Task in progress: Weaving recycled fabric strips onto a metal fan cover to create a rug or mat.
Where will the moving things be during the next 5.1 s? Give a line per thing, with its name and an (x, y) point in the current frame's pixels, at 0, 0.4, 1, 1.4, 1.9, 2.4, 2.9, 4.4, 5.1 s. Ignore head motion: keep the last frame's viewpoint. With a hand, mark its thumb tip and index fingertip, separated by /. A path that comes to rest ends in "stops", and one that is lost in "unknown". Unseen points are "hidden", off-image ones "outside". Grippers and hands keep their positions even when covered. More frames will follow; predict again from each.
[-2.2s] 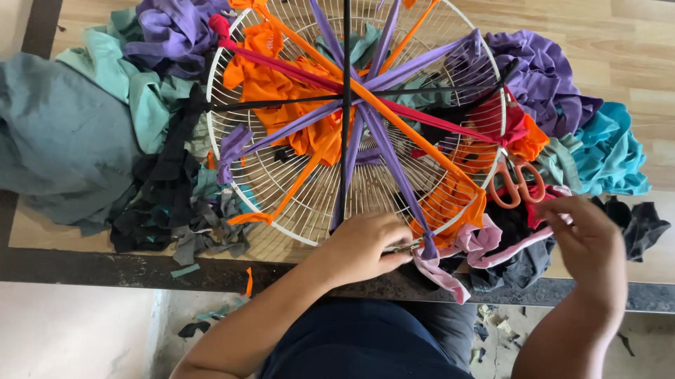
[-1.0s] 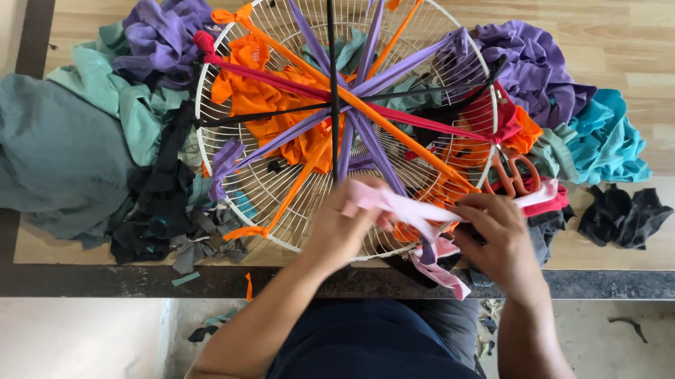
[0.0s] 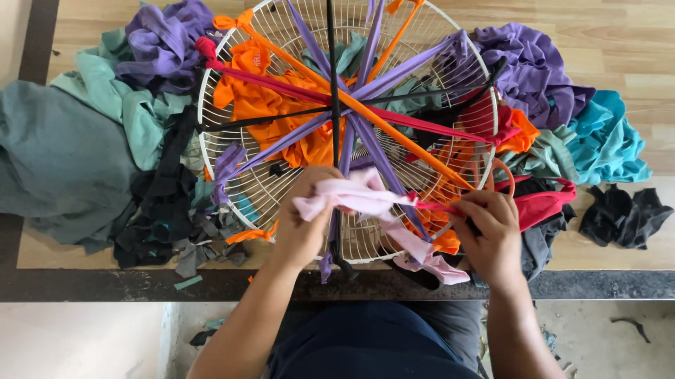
pink fabric strip: (361, 199) (467, 249) (498, 222) stops
long purple fabric strip: hidden hidden (535, 108) (519, 117) (418, 172) (300, 162) (337, 171) (327, 191) (328, 177)
orange-handled scissors: (493, 171) (493, 171) (493, 171) (493, 171) (493, 171) (493, 171) (493, 171) (490, 178) (421, 175)
red fabric strip: (527, 205) (540, 216) stops
left hand: (341, 196)/(349, 192) (465, 265)/(476, 227) (460, 278)/(469, 251) (440, 247)/(447, 213) (363, 191)/(372, 184) (243, 186)/(208, 169) (360, 217)/(359, 162) (313, 164)/(305, 150) (299, 141)/(309, 131)
right hand: (452, 216)/(456, 202) (468, 261)/(478, 216) (543, 117)/(529, 104) (525, 119)/(530, 117) (382, 231)/(385, 207) (428, 213)/(424, 199) (401, 226)/(395, 211) (517, 202)/(520, 189) (409, 194)/(411, 157)

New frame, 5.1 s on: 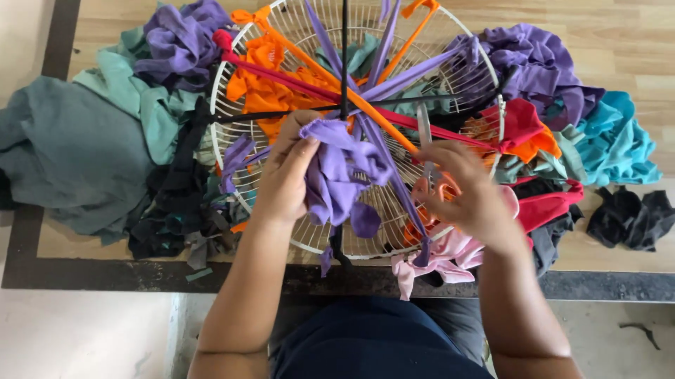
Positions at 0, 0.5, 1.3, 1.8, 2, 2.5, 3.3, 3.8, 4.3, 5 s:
long purple fabric strip: (340, 171) (358, 173) (362, 187) (405, 194) (367, 185) (390, 180) (395, 177) (325, 169) (329, 200) (348, 199)
left hand: (313, 134)/(322, 125) (330, 147)/(331, 141) (255, 130)/(264, 141) (411, 188)/(408, 166) (333, 134)/(335, 142) (372, 173)/(363, 148) (325, 147)/(321, 135) (277, 121)/(300, 116) (419, 212)/(418, 173) (386, 218)/(371, 229)
right hand: (418, 190)/(421, 153) (468, 144)/(446, 126) (620, 128)/(618, 144) (444, 166)/(431, 153) (459, 159)/(452, 141) (452, 171)/(444, 144) (478, 146)/(467, 139) (470, 164)/(461, 146) (431, 195)/(430, 176) (457, 165)/(452, 163)

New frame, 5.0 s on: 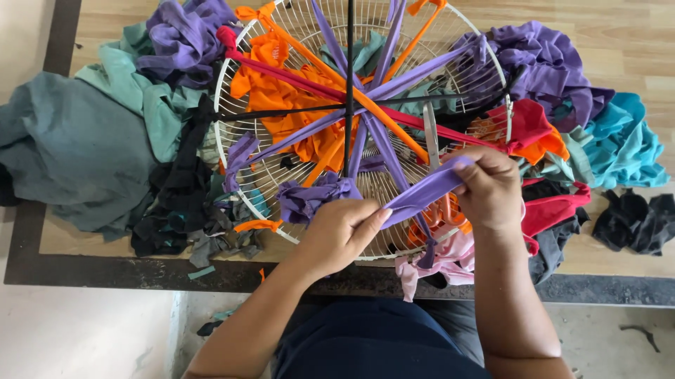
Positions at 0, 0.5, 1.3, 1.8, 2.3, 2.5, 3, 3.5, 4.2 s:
long purple fabric strip: (348, 197) (347, 198) (321, 200) stops
left hand: (387, 217)/(371, 228) (401, 192)/(401, 190) (397, 182)/(392, 174) (410, 200)/(402, 180) (411, 211)/(408, 202) (409, 210)/(408, 201) (406, 213)/(399, 207) (407, 207)/(406, 198) (403, 206)/(401, 197)
right hand: (459, 162)/(454, 160) (423, 194)/(422, 173) (408, 188)/(421, 182) (422, 196)/(409, 185) (418, 191)/(420, 186) (426, 190)/(427, 185) (428, 190)/(426, 187) (434, 191)/(425, 182) (418, 202)/(417, 193)

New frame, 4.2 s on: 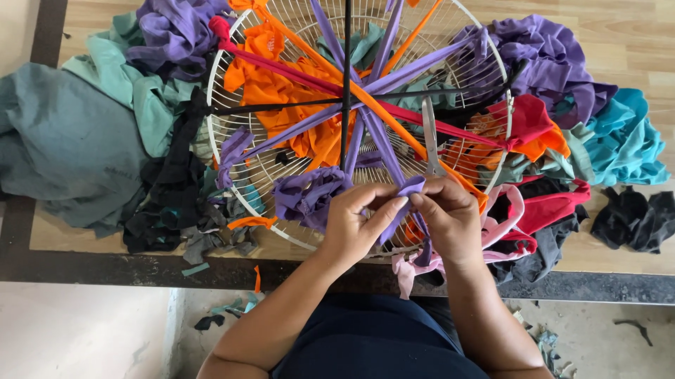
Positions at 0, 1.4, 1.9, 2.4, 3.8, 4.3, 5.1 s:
left hand: (401, 203)/(400, 193) (403, 217)/(402, 207) (392, 207)/(391, 196) (395, 210)/(398, 199) (402, 215)/(397, 200) (397, 212)/(390, 201) (404, 216)/(396, 198)
right hand: (417, 197)/(416, 189) (415, 205)/(414, 197) (417, 204)/(414, 196) (408, 208)/(407, 199) (414, 211)/(418, 199) (412, 214)/(415, 201) (418, 216)/(411, 205)

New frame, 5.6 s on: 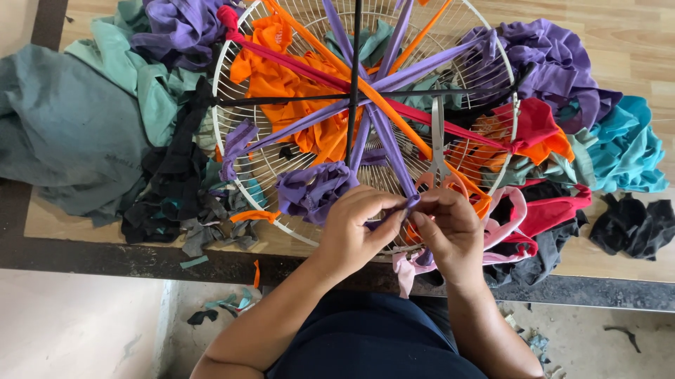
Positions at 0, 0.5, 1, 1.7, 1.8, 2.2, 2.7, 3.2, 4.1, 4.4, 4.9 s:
long purple fabric strip: (320, 189) (320, 189) (318, 191) (333, 195) (331, 195) (330, 195) (329, 191) (331, 191) (332, 191) (332, 191) (325, 184)
orange-handled scissors: (439, 166) (439, 166) (439, 167) (439, 159) (437, 169) (445, 190) (396, 197) (392, 196) (391, 196) (389, 196) (458, 147)
left hand: (404, 216)/(404, 204) (414, 222)/(409, 209) (396, 204)/(396, 193) (369, 183)/(375, 176) (365, 177)/(371, 171) (360, 172)/(366, 164) (359, 173)/(360, 170) (361, 174)/(356, 166) (365, 180)/(362, 175) (364, 179)/(362, 174) (372, 194)/(373, 178)
right hand: (418, 217)/(422, 201) (424, 215)/(425, 205) (433, 202)/(442, 182) (438, 193)/(460, 157) (439, 204)/(451, 168) (458, 238)/(451, 181) (411, 242)/(404, 187) (403, 236)/(398, 191) (396, 230)/(397, 188) (395, 230)/(397, 188) (470, 176)/(485, 153)

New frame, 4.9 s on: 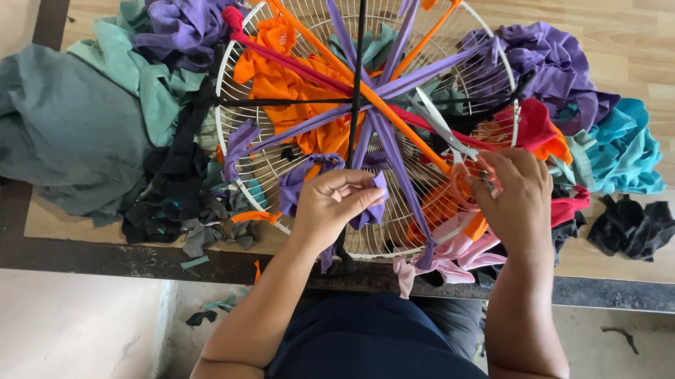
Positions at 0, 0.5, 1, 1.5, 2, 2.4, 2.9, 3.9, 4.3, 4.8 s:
long purple fabric strip: (327, 184) (323, 184) (341, 188) (358, 161) (344, 197) (348, 193) (320, 149) (385, 178) (417, 162) (367, 173)
left hand: (374, 195)/(375, 179) (386, 199)/(393, 195) (323, 158)/(326, 149) (194, 134)/(197, 132) (395, 236)/(395, 217) (344, 220)/(346, 216) (317, 162)/(309, 161) (328, 179)/(324, 178) (313, 174)/(306, 167) (290, 148)/(284, 147)
right hand: (471, 178)/(487, 155) (410, 206)/(407, 200) (364, 219)/(366, 200) (609, 123)/(594, 117) (365, 202)/(362, 170) (417, 166)/(409, 148) (401, 167)/(384, 160) (452, 155)/(446, 143) (592, 92)/(588, 97) (379, 231)/(349, 210)

